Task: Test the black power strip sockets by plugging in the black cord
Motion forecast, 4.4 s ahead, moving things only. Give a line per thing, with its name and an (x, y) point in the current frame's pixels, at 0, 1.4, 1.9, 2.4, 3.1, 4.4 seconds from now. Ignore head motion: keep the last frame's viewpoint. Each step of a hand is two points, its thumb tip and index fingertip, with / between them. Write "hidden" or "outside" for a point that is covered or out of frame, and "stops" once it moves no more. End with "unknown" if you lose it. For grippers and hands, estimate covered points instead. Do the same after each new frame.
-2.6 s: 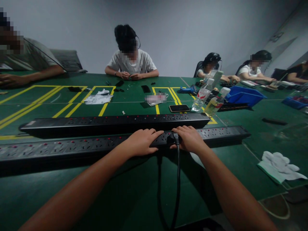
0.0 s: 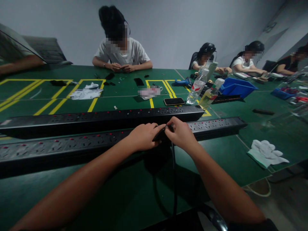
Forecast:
long black power strip: (105, 142) (104, 142) (105, 141) (105, 141) (105, 142) (98, 143)
black power cord with plug: (174, 164) (174, 162) (173, 163) (173, 162) (173, 163) (167, 159)
right hand: (166, 128)/(168, 127) (165, 128)/(166, 128) (165, 128)/(166, 128) (165, 128)/(166, 128) (165, 128)/(166, 128) (158, 120)/(160, 114)

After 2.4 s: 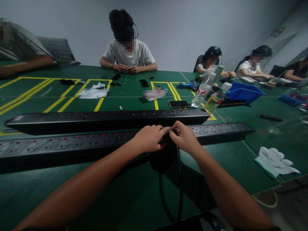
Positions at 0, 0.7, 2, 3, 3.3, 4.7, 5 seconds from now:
long black power strip: (112, 141) (112, 141) (105, 142) stops
black power cord with plug: (180, 167) (179, 167) (177, 162) (170, 169) stops
left hand: (164, 144)/(169, 128) (164, 144)/(169, 128) (164, 144)/(168, 129) (157, 146)/(161, 128) stops
right hand: (171, 131)/(172, 131) (171, 131)/(172, 131) (167, 123)/(168, 117) (161, 131)/(162, 131) (161, 133)/(162, 132) (164, 134)/(162, 131) (164, 134)/(162, 131)

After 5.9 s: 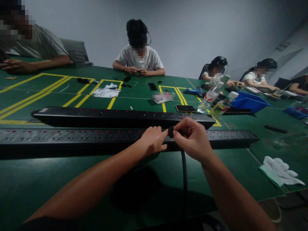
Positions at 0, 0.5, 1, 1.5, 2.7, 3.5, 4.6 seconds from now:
black power cord with plug: (184, 167) (177, 163) (175, 162) (168, 164) stops
left hand: (166, 145)/(166, 133) (159, 145)/(164, 133) (154, 144)/(160, 125) (153, 145)/(160, 126) (154, 145)/(160, 129) (154, 145)/(160, 129) (158, 145)/(160, 130)
right hand: (170, 132)/(173, 131) (169, 129)/(168, 125) (165, 133)/(165, 132) (161, 132)/(162, 131) (166, 137)/(163, 134) (166, 137)/(162, 134) (161, 132)/(163, 131)

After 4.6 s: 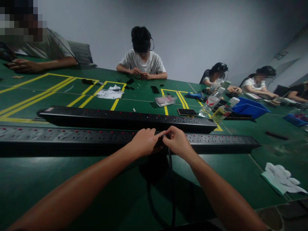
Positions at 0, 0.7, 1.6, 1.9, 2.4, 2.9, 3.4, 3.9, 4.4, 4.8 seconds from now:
long black power strip: (119, 140) (117, 140) (118, 139) (119, 140) (121, 139) (132, 141) (137, 141) stops
black power cord with plug: (171, 168) (167, 169) (161, 167) (159, 168) (158, 168) (175, 169) (179, 170) (184, 169) stops
left hand: (162, 146)/(163, 132) (152, 143)/(158, 131) (147, 132)/(155, 131) (147, 132)/(155, 132) (152, 138)/(157, 131) unknown
right hand: (166, 134)/(167, 133) (158, 133)/(159, 132) (155, 135)/(155, 133) (154, 136)/(154, 133) (162, 147)/(164, 132) (178, 149)/(177, 133) (177, 149)/(176, 134) (185, 136)/(182, 131) (180, 135)/(182, 136) (179, 133)/(180, 132)

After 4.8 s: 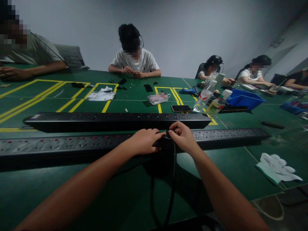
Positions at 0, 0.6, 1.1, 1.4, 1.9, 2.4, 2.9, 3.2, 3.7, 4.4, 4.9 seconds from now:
long black power strip: (127, 143) (125, 143) (125, 144) (125, 143) (125, 143) (125, 143) (125, 143) (125, 143) (125, 144) (123, 143) (119, 145)
black power cord with plug: (175, 168) (168, 168) (167, 169) (165, 169) (166, 169) (166, 169) (166, 169) (166, 169) (166, 169) (167, 167) (160, 170)
left hand: (159, 149)/(165, 134) (152, 148)/(159, 132) stops
right hand: (169, 131)/(170, 130) (160, 134)/(161, 134) (159, 133)/(161, 135) (163, 133)/(162, 135) (163, 132)/(163, 136) (164, 135)/(162, 135) (164, 135)/(162, 135) (164, 135)/(163, 135) (164, 135)/(162, 135) (159, 135)/(161, 135) (153, 133)/(154, 130)

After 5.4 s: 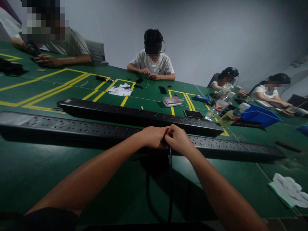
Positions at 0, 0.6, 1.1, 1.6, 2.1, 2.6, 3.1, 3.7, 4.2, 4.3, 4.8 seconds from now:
long black power strip: (137, 138) (141, 140) (145, 140) (152, 141) (158, 142) (158, 143) (158, 143) (156, 142) (153, 142) stops
black power cord with plug: (171, 167) (169, 168) (169, 168) (179, 169) (187, 172) (192, 171) (192, 170) (212, 166) (185, 168) (182, 167) (181, 168)
left hand: (167, 147)/(170, 133) (166, 148)/(173, 130) (161, 147)/(164, 138) (161, 150)/(167, 136) (167, 153)/(171, 136) (172, 152)/(180, 138) (172, 152)/(181, 138) (174, 152)/(182, 138) (172, 138)/(166, 139) stops
right hand: (167, 135)/(168, 135) (180, 144)/(179, 132) (176, 151)/(178, 135) (181, 152)/(183, 136) (189, 155)/(188, 138) (185, 140)/(184, 139) (184, 140)/(184, 140) (196, 132)/(198, 130) (175, 138)/(177, 139) stops

